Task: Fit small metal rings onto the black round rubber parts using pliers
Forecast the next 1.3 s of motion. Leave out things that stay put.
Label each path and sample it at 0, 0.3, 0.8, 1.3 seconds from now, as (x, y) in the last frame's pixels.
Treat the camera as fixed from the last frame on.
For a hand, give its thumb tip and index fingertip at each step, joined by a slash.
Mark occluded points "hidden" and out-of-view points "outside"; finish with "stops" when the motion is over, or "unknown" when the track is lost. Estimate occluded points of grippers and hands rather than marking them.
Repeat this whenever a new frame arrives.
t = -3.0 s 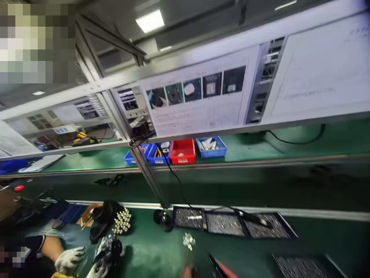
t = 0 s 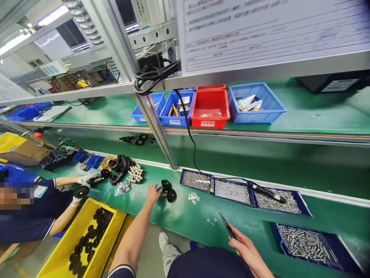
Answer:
black pliers: (228, 228) (223, 230) (220, 224) (225, 227)
black round rubber part with metal shaft: (170, 195) (169, 188) (163, 176) (171, 173)
left hand: (163, 189)/(160, 186) (163, 184)/(161, 185) (162, 175)/(164, 176) (174, 174)/(176, 175)
right hand: (231, 242)/(224, 224) (227, 245)/(215, 222) (225, 238)/(214, 220) (227, 238)/(218, 218)

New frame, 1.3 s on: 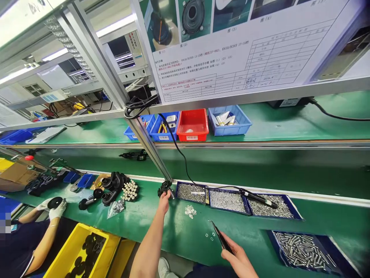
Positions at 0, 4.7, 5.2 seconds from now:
black round rubber part with metal shaft: (160, 192) (77, 213) (89, 203)
left hand: (169, 187)/(171, 189) (94, 209)/(96, 213) unknown

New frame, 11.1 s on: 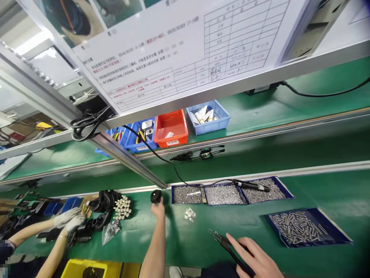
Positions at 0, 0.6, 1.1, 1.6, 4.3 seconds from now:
black pliers: (228, 249) outside outside outside (233, 245)
black round rubber part with metal shaft: (156, 197) (181, 273) outside outside (76, 248)
small metal ring: hidden (184, 269) outside outside hidden
left hand: (160, 194)/(159, 197) (183, 273)/(184, 275) outside outside unknown
right hand: (242, 256)/(225, 234) outside/(207, 263) outside/(218, 276) outside (229, 248)/(233, 245)

